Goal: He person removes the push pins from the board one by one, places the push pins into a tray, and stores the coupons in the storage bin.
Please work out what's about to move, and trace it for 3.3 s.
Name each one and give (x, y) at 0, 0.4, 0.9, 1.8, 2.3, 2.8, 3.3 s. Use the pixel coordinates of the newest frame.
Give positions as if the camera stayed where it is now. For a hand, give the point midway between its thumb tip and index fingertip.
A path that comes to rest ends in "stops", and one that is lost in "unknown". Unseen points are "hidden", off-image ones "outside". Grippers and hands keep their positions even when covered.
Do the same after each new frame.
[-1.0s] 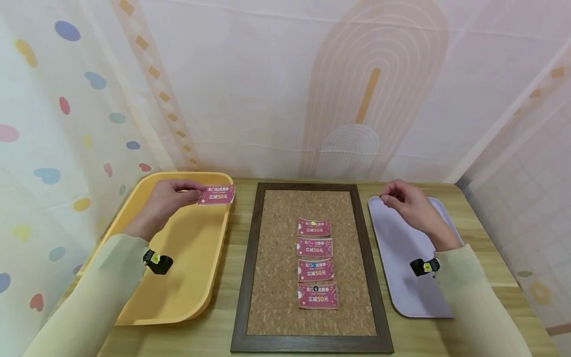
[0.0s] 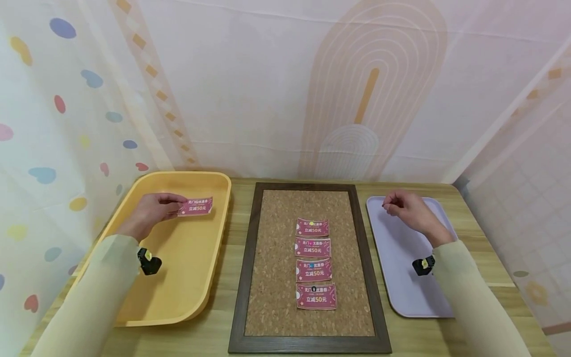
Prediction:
left hand: (174, 203) (173, 208) (177, 207) (174, 204) (179, 188) (202, 183) (227, 187)
right hand: (371, 206) (370, 211) (368, 213) (368, 214) (363, 210) (347, 209) (336, 209)

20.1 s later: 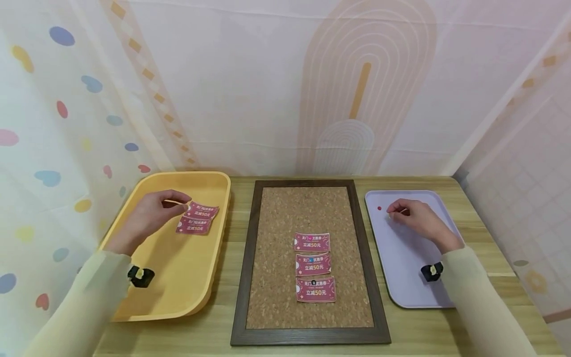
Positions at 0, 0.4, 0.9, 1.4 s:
left hand: (178, 204) (197, 201) (219, 204) (247, 213)
right hand: (376, 215) (368, 210) (357, 208) (333, 219)

